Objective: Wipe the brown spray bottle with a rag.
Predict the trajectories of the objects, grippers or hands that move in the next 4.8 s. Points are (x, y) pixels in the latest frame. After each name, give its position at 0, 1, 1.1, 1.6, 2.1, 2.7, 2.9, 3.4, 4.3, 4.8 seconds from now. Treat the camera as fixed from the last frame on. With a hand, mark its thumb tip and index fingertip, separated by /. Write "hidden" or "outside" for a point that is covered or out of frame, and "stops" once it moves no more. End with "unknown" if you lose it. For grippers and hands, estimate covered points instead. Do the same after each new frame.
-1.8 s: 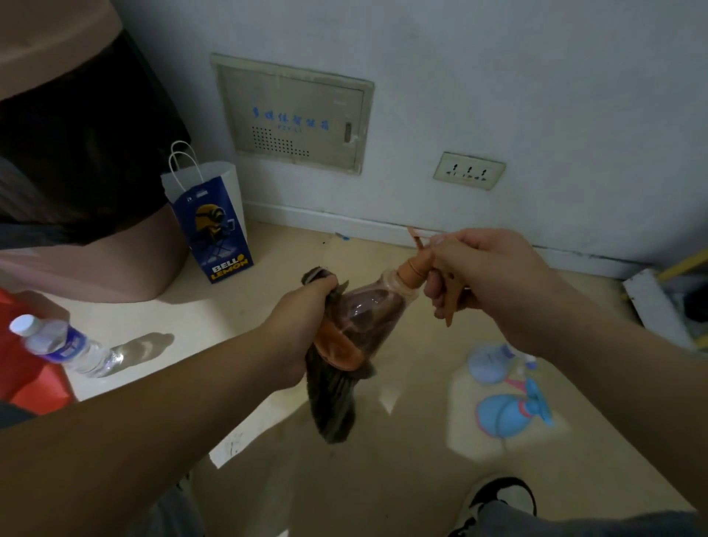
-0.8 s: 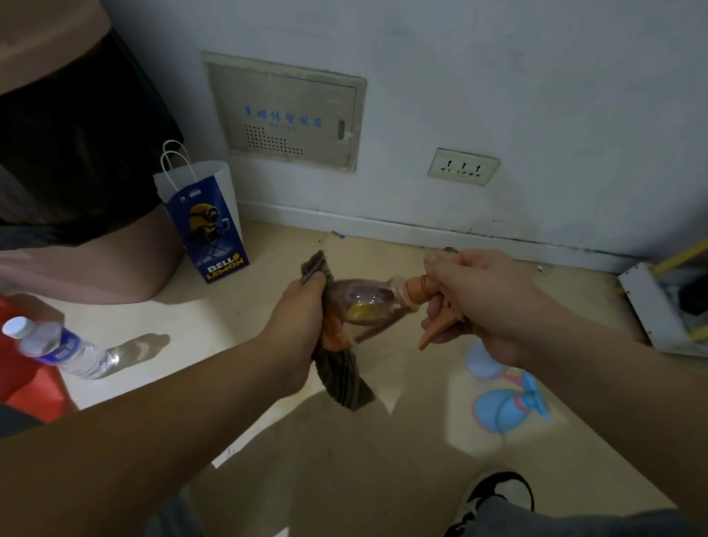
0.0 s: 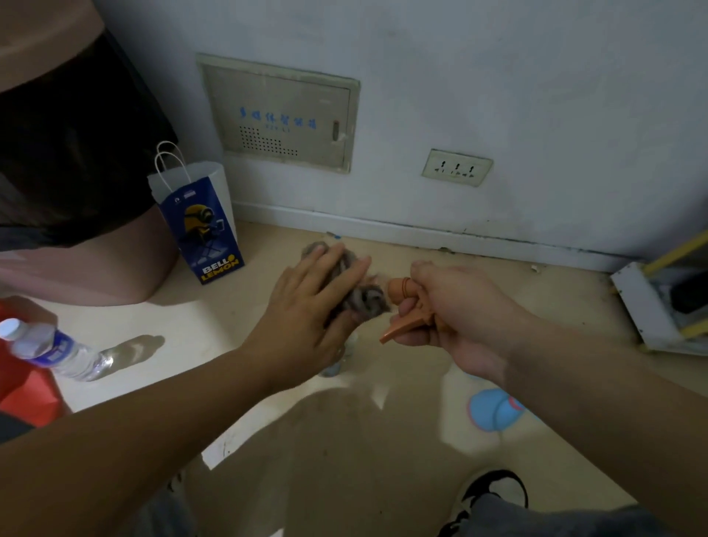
brown spray bottle: (389, 297) (388, 290) (388, 294) (366, 355) (360, 378) (381, 313) (385, 313) (385, 327) (425, 331) (416, 332)
gray-brown striped rag: (348, 282) (333, 322) (322, 300) (358, 329) (356, 340) (367, 335) (367, 334) (346, 326) (392, 333) (378, 317)
left hand: (358, 306)/(364, 256) (308, 253)/(330, 258) (299, 236)/(323, 245) (373, 304)/(384, 332) (374, 318)/(384, 359) (387, 339)/(391, 319) (377, 342)/(374, 320) (340, 302)/(357, 306) (394, 303)/(397, 337) (369, 293)/(380, 307)
right hand: (411, 263)/(393, 289) (442, 268)/(429, 289) (440, 263)/(432, 293) (400, 305)/(427, 319) (394, 315)/(422, 323) (449, 233)/(464, 295) (401, 271)/(397, 345) (422, 279)/(423, 325) (440, 294)/(446, 319) (472, 275)/(463, 309)

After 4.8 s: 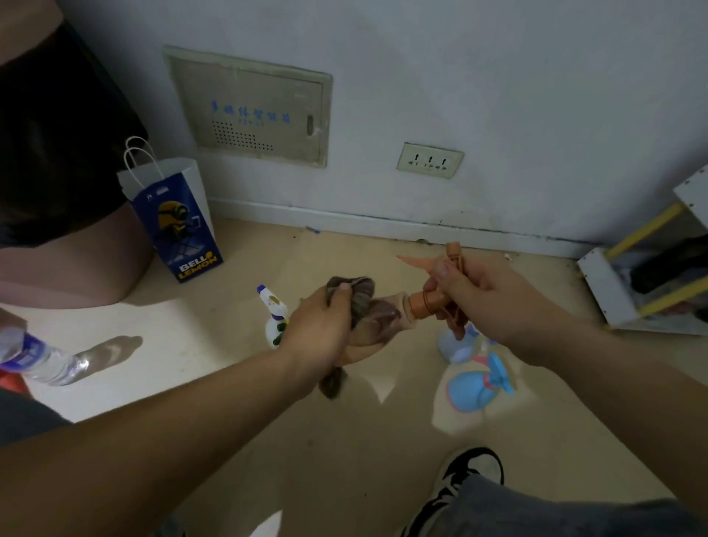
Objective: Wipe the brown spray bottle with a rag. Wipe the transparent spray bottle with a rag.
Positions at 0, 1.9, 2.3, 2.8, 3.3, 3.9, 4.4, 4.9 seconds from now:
brown spray bottle: (389, 317) (443, 362) (434, 367) stops
gray-brown striped rag: (354, 304) (357, 392) (311, 413) (259, 399) (256, 389) (259, 362) (287, 305) (278, 282)
transparent spray bottle with blue label and yellow-green trigger: (308, 343) (308, 343) (308, 343) (297, 341) (308, 353) (337, 356) (354, 298) (386, 304)
left hand: (344, 281)/(356, 295) (359, 349)/(364, 360) (308, 360)/(318, 379) (250, 353)/(259, 370) (252, 344)/(259, 357) (339, 317)/(333, 293) (350, 248)/(343, 233) (325, 240)/(314, 207)
right hand: (438, 259)/(431, 291) (454, 331)/(467, 331) (355, 339)/(364, 349) (297, 339)/(300, 332) (314, 341)/(315, 344) (335, 321)/(346, 311) (352, 266)/(360, 272) (377, 258)/(391, 278)

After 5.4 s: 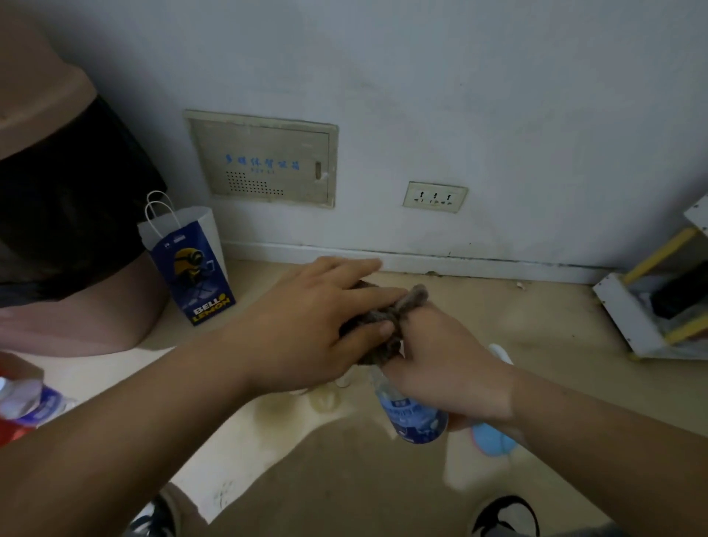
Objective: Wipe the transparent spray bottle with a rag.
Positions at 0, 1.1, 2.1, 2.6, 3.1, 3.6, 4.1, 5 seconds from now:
gray-brown striped rag: (382, 321) (395, 323) (374, 339) (376, 355) (376, 346) (367, 343) (392, 346) (364, 296)
transparent spray bottle with blue label and yellow-green trigger: (404, 401) (425, 416) (435, 418) (415, 421) (416, 426) (428, 424) (425, 427) (423, 411)
left hand: (387, 323)/(411, 290) (384, 315)/(374, 335) (382, 345)/(389, 329) (391, 339)/(364, 342) (392, 347)/(364, 345) (358, 317)/(352, 321) (385, 346)/(400, 329) (347, 308)/(348, 287)
right hand: (376, 345)/(355, 330) (376, 357)/(387, 358) (387, 354)/(410, 368) (373, 369)/(372, 373) (381, 372)/(376, 368) (378, 351)/(408, 363) (382, 372)/(391, 376) (380, 336)/(415, 352)

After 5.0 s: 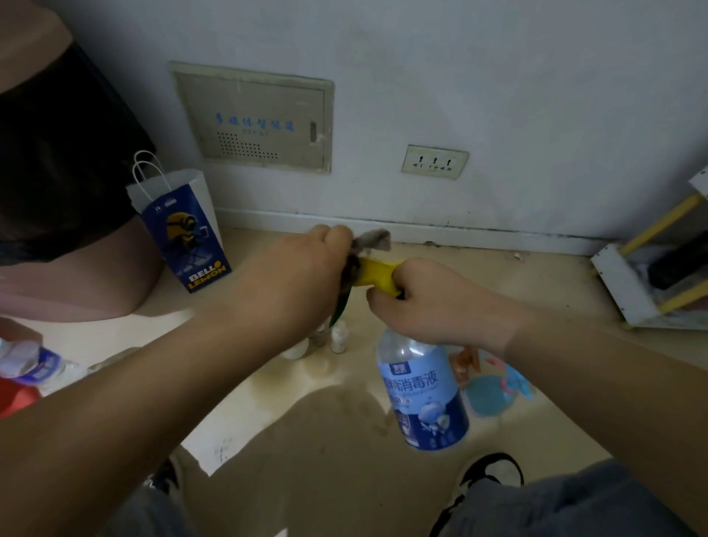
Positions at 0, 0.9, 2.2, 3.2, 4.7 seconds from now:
gray-brown striped rag: (357, 252) (335, 266) (368, 301) (327, 295) (346, 254)
transparent spray bottle with blue label and yellow-green trigger: (414, 365) (425, 367) (398, 306) (388, 308) (369, 305)
left hand: (339, 265)/(341, 244) (329, 242)/(333, 258) (386, 318)/(368, 312) (315, 251)/(331, 258) (340, 272)/(363, 272)
right hand: (373, 293)/(407, 307) (379, 304)/(416, 320) (383, 312)/(385, 299) (413, 255)/(414, 283) (410, 258)/(408, 280)

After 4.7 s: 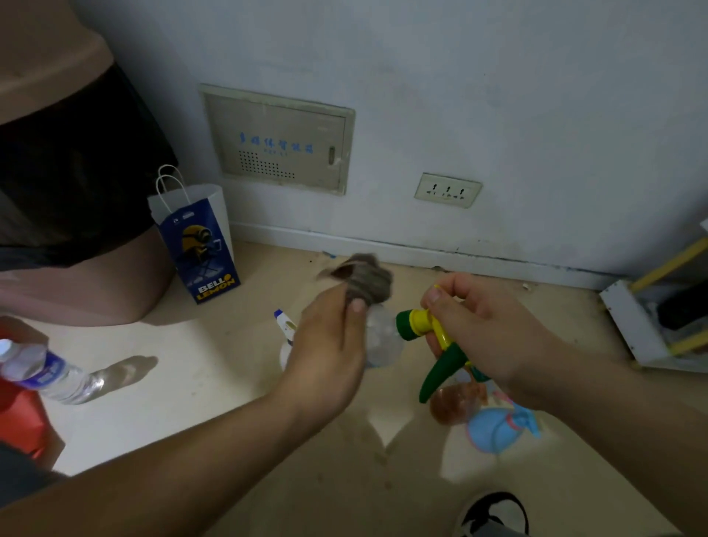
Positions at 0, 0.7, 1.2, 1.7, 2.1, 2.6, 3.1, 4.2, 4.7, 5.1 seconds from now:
gray-brown striped rag: (364, 281) (309, 292) (349, 271) (374, 303) (340, 320) (335, 322) (340, 308) (403, 322) (366, 273) (328, 247)
transparent spray bottle with blue label and yellow-green trigger: (385, 334) (366, 315) (385, 320) (372, 364) (367, 358) (373, 356) (382, 345) (427, 322) (384, 331) (432, 329)
left hand: (358, 299)/(379, 300) (309, 291)/(337, 296) (341, 282)/(356, 288) (376, 320)/(392, 297) (335, 324)/(345, 344) (334, 322)/(349, 342) (327, 314)/(347, 323) (421, 358)/(398, 325) (388, 298)/(388, 272) (325, 216)/(333, 238)
right hand: (428, 290)/(425, 311) (439, 274)/(432, 298) (430, 281)/(435, 304) (386, 312)/(402, 327) (398, 308)/(414, 324) (409, 304)/(426, 323) (424, 293)/(432, 315) (419, 283)/(403, 308) (401, 299)/(398, 290) (438, 245)/(445, 286)

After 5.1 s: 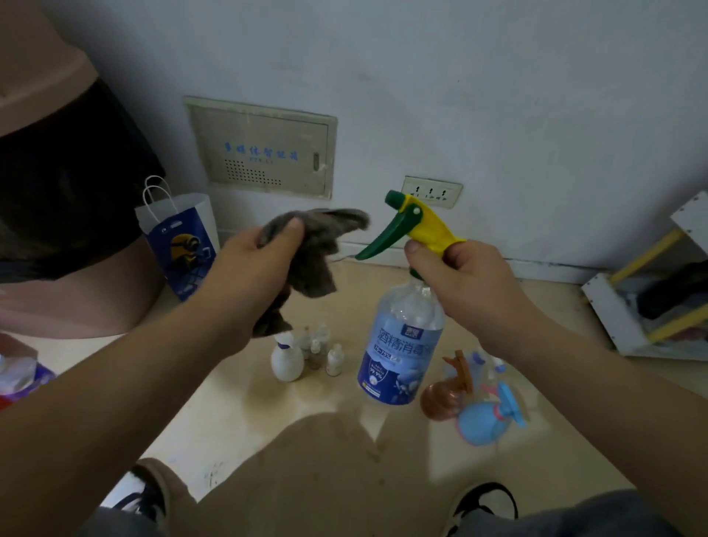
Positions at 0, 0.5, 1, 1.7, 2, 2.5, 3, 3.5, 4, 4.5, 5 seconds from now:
gray-brown striped rag: (308, 250) (387, 289) (360, 336) (352, 401) (379, 289) (342, 365) (333, 277) (331, 372) (396, 306) (358, 325) (353, 291)
transparent spray bottle with blue label and yellow-green trigger: (408, 323) (421, 333) (405, 314) (387, 323) (398, 338) (395, 309) (387, 301) (383, 309) (412, 319) (400, 315) (397, 303)
left hand: (302, 221)/(312, 241) (409, 305)/(394, 262) (348, 318)/(366, 301) (352, 314)/(360, 323) (376, 301)/(388, 266) (344, 312)/(370, 313) (320, 290)/(339, 277) (327, 325)/(353, 329) (395, 298)/(396, 264) (349, 307)/(373, 319) (342, 297)/(359, 284)
right hand: (410, 244)/(419, 283) (406, 260)/(436, 298) (424, 234)/(430, 279) (409, 250)/(423, 299) (389, 267)/(414, 313) (427, 239)/(415, 274) (427, 251)/(413, 272) (415, 240)/(414, 272) (399, 251)/(408, 303) (426, 238)/(419, 279) (426, 236)/(422, 283)

